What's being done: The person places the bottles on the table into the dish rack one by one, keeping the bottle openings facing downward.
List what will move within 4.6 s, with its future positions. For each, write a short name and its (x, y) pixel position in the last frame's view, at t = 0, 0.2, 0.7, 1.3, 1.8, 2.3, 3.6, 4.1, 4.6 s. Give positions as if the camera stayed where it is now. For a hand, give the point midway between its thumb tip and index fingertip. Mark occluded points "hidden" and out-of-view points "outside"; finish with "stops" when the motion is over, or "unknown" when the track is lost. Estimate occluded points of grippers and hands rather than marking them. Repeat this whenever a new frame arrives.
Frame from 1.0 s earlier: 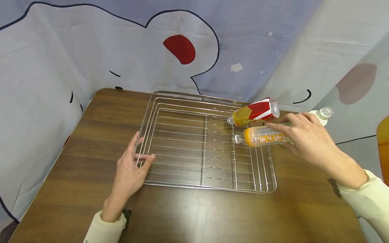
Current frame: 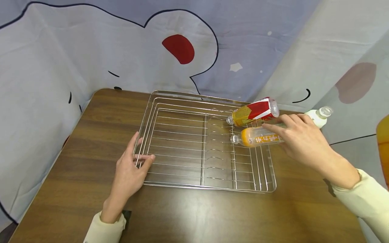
right hand: (270, 132) (270, 131) (267, 130) (262, 131) (261, 132) (261, 133) (262, 132) (286, 120) (328, 127)

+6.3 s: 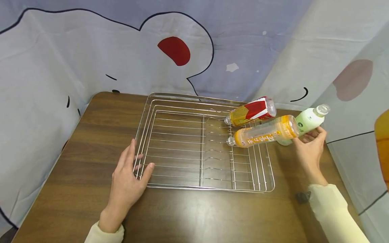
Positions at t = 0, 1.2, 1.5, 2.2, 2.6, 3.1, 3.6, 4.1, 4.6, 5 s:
pale green bottle: (303, 125) (303, 124) (303, 124) (306, 125) (312, 130) (316, 136) (320, 145) (327, 150) (322, 156) (320, 154)
right hand: (298, 128) (289, 129) (289, 129) (290, 130) (297, 132) (299, 137) (302, 147) (308, 150) (301, 157) (299, 158)

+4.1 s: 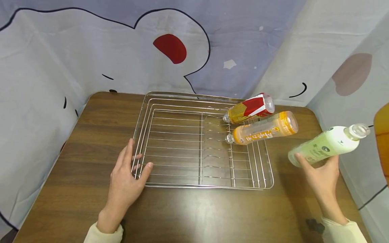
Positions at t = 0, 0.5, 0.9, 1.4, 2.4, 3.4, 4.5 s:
pale green bottle: (325, 146) (320, 151) (318, 150) (308, 147) (291, 147) (291, 143) (287, 144)
right hand: (307, 146) (300, 153) (298, 154) (298, 156) (293, 152) (301, 145) (300, 146)

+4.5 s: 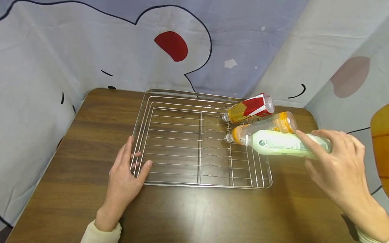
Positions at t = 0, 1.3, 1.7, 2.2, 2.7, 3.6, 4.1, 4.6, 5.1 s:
pale green bottle: (287, 144) (278, 146) (274, 147) (270, 147) (267, 148) (263, 149) stops
right hand: (299, 147) (294, 140) (290, 140) (286, 139) (281, 139) (276, 142) (274, 144) (270, 145) (267, 147)

